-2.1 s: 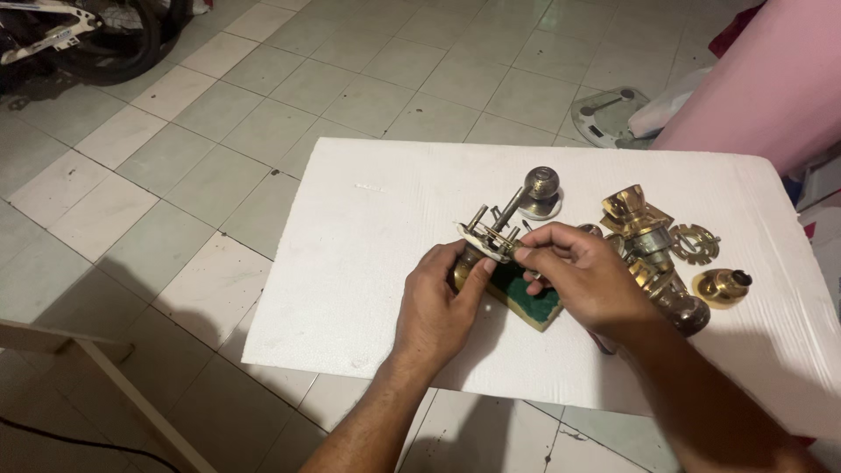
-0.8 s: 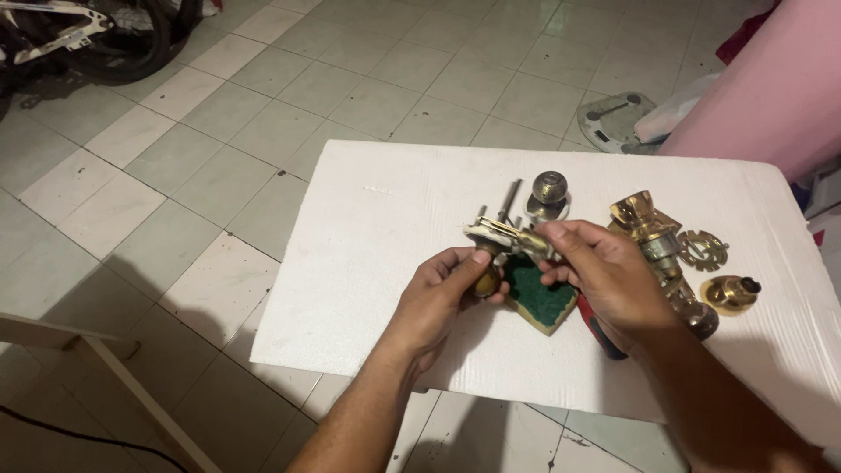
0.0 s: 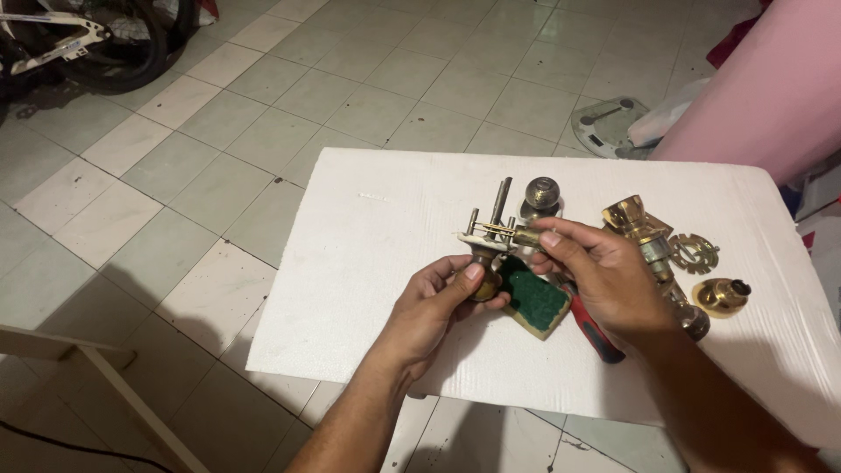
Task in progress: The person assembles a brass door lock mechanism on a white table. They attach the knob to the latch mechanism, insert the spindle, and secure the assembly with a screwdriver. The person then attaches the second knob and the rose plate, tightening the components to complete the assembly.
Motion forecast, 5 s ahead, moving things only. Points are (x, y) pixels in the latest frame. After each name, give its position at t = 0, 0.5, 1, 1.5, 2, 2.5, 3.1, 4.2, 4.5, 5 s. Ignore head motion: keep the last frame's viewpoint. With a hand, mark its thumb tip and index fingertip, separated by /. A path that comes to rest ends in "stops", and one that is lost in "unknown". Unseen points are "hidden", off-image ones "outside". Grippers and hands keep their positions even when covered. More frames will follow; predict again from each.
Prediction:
brass door knob with latch and spindle: (489, 248) (485, 255) (462, 243) (474, 248) (471, 248) (470, 248) (468, 250) (469, 249) (470, 249) (483, 264)
left hand: (479, 265)/(489, 266) (483, 267)/(492, 279) (470, 251)/(477, 255) (473, 247)/(487, 254) (480, 250)/(485, 258) (476, 248)/(486, 263) (476, 252)/(484, 265) (478, 252)/(486, 270) (478, 249)/(488, 270) (485, 259)/(498, 280)
right hand: (553, 241)/(534, 230) (547, 247)/(528, 237) (483, 302)/(489, 273) (481, 298)/(498, 267) (484, 298)/(490, 272) (499, 280)/(475, 281) (480, 307)/(487, 281) (483, 301)/(472, 283) (490, 293)/(477, 295) (554, 244)/(535, 225)

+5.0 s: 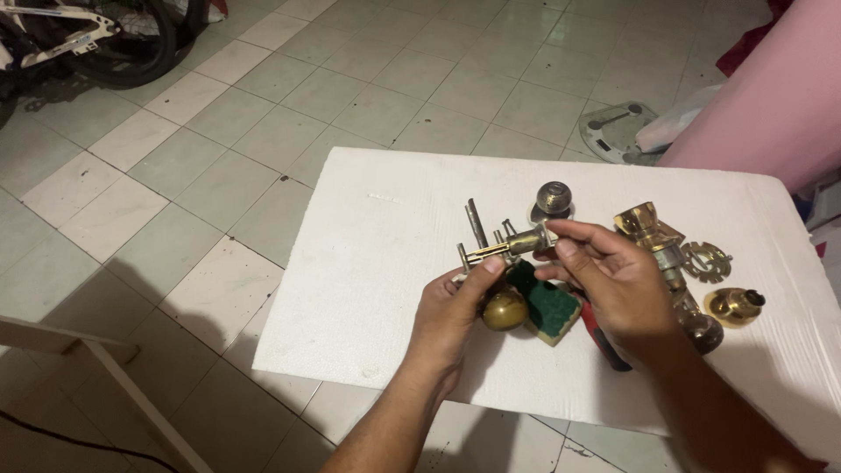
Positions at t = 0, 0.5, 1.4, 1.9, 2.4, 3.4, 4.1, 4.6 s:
brass door knob with latch and spindle: (493, 268) (492, 267) (480, 257) (477, 258) (486, 262) (509, 256) (487, 258) (471, 263)
left hand: (496, 263)/(507, 284) (497, 263)/(508, 285) (491, 254)/(501, 279) (487, 260)/(493, 275) (492, 260)/(501, 280) (509, 270)/(518, 274) (506, 263)/(516, 276) (483, 251)/(495, 263)
right hand: (565, 249)/(546, 230) (563, 255)/(551, 237) (513, 285)/(481, 303) (486, 308)/(488, 292) (553, 262)/(559, 226) (499, 301)/(516, 282) (494, 309)/(521, 286) (483, 318)/(512, 281)

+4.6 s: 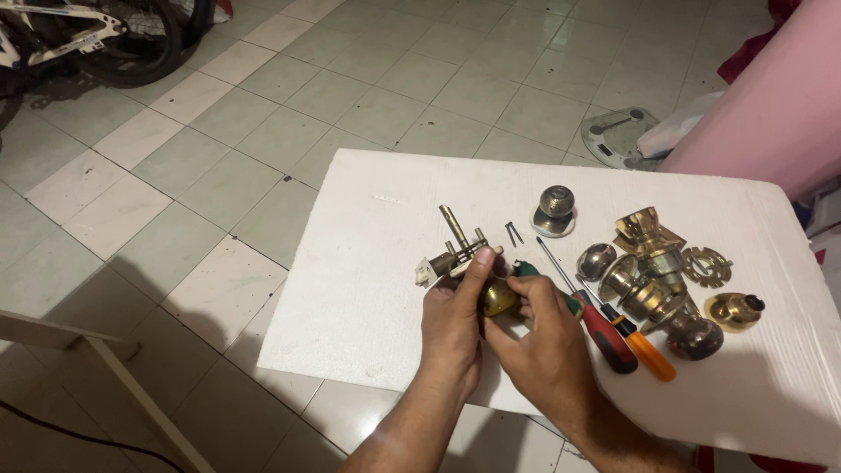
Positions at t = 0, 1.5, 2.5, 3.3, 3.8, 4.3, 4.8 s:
brass door knob with latch and spindle: (473, 265) (472, 265) (481, 261) (495, 282) (490, 283) (497, 273) (477, 264)
left hand: (485, 253)/(496, 266) (491, 254)/(490, 269) (503, 258)/(507, 274) (523, 312)/(511, 263) (527, 308)/(491, 249) (503, 293)/(468, 231) (483, 279)/(450, 244)
right hand: (485, 320)/(514, 284) (488, 307)/(485, 291) (517, 286)/(498, 281) (541, 288)/(515, 262) (535, 284)/(522, 261) (526, 291)/(513, 258) (553, 256)/(525, 247)

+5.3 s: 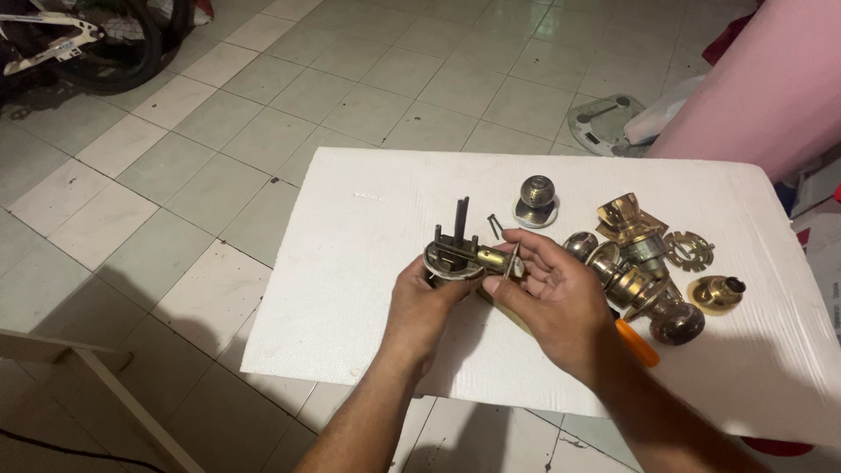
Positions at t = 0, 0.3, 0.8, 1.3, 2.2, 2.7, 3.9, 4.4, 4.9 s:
brass door knob with latch and spindle: (456, 263) (464, 264) (468, 263) (484, 262) (499, 259) (497, 250) (415, 228) (470, 244) (473, 252)
left hand: (476, 275)/(470, 263) (475, 276)/(471, 262) (473, 279)/(475, 262) (482, 300)/(483, 277) (489, 276)/(499, 275) (496, 280)/(498, 268) (427, 244)/(428, 236) (472, 266)/(476, 244) (479, 274)/(473, 248)
right hand: (491, 282)/(499, 234) (502, 276)/(499, 249) (501, 273)/(498, 258) (517, 264)/(513, 244) (532, 250)/(524, 230) (494, 281)/(483, 259) (491, 279)/(484, 266) (519, 274)/(513, 240) (507, 262)/(506, 246)

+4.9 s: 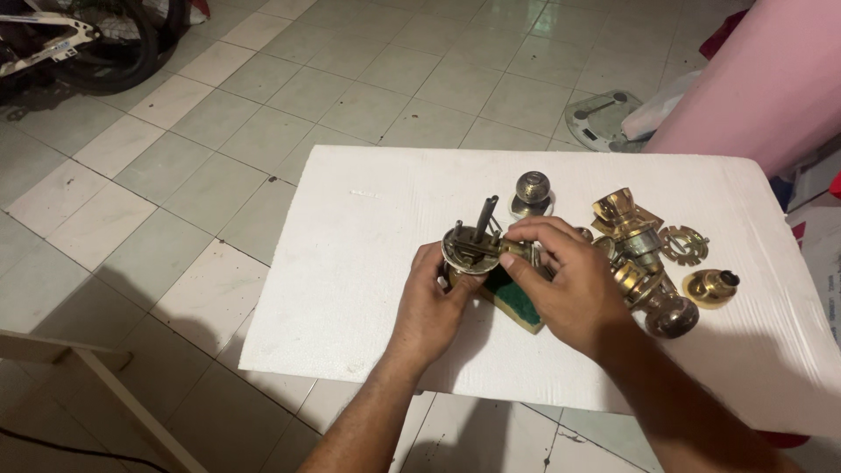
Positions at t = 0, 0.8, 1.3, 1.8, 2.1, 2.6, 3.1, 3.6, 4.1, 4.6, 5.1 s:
brass door knob with latch and spindle: (473, 250) (469, 260) (474, 260) (454, 270) (436, 272) (440, 277) (459, 282) (465, 282) (465, 281) (449, 269) (449, 269)
left hand: (480, 272)/(473, 246) (492, 287)/(457, 234) (493, 286)/(455, 229) (474, 298)/(435, 238) (458, 298)/(417, 243) (444, 280)/(436, 260) (454, 287)/(454, 267) (460, 291)/(460, 260) (470, 298)/(470, 290) (451, 278)/(461, 277) (447, 273)/(462, 273)
right hand: (508, 260)/(507, 244) (493, 275)/(502, 253) (502, 277)/(509, 255) (480, 313)/(490, 249) (518, 292)/(514, 252) (451, 335)/(457, 287) (478, 323)/(470, 296) (484, 323)/(474, 298) (487, 321)/(471, 298) (476, 311)/(473, 282) (475, 313)/(477, 281)

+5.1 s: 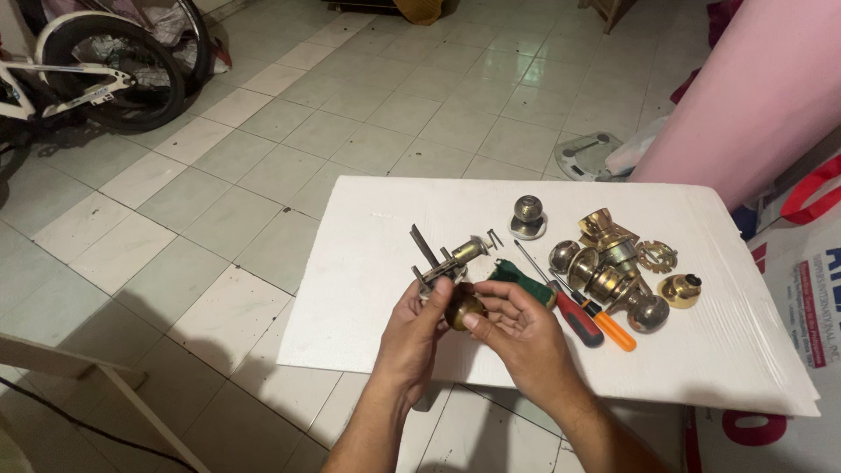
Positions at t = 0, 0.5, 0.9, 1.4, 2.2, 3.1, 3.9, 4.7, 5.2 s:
brass door knob with latch and spindle: (447, 279) (426, 271) (431, 266) (434, 264) (455, 286) (458, 292) (462, 294) (431, 278) (419, 271)
long dark mounting screw: (491, 239) (491, 239) hidden hidden (521, 254) (500, 254) (490, 263) (508, 255) (491, 267)
left hand: (446, 281)/(458, 284) (424, 267)/(438, 275) (406, 258)/(450, 268) (402, 253)/(450, 267) (483, 301)/(452, 274) (483, 311)/(452, 276) (486, 313)/(454, 278) (457, 291)/(418, 261) (445, 276)/(413, 256)
right hand: (470, 316)/(471, 290) (521, 261)/(519, 258) (492, 249)/(489, 244) (491, 228)/(491, 227) (539, 250)/(532, 240) (522, 250)/(514, 238) (504, 263)/(497, 251) (527, 255)/(521, 245) (503, 262)/(500, 258)

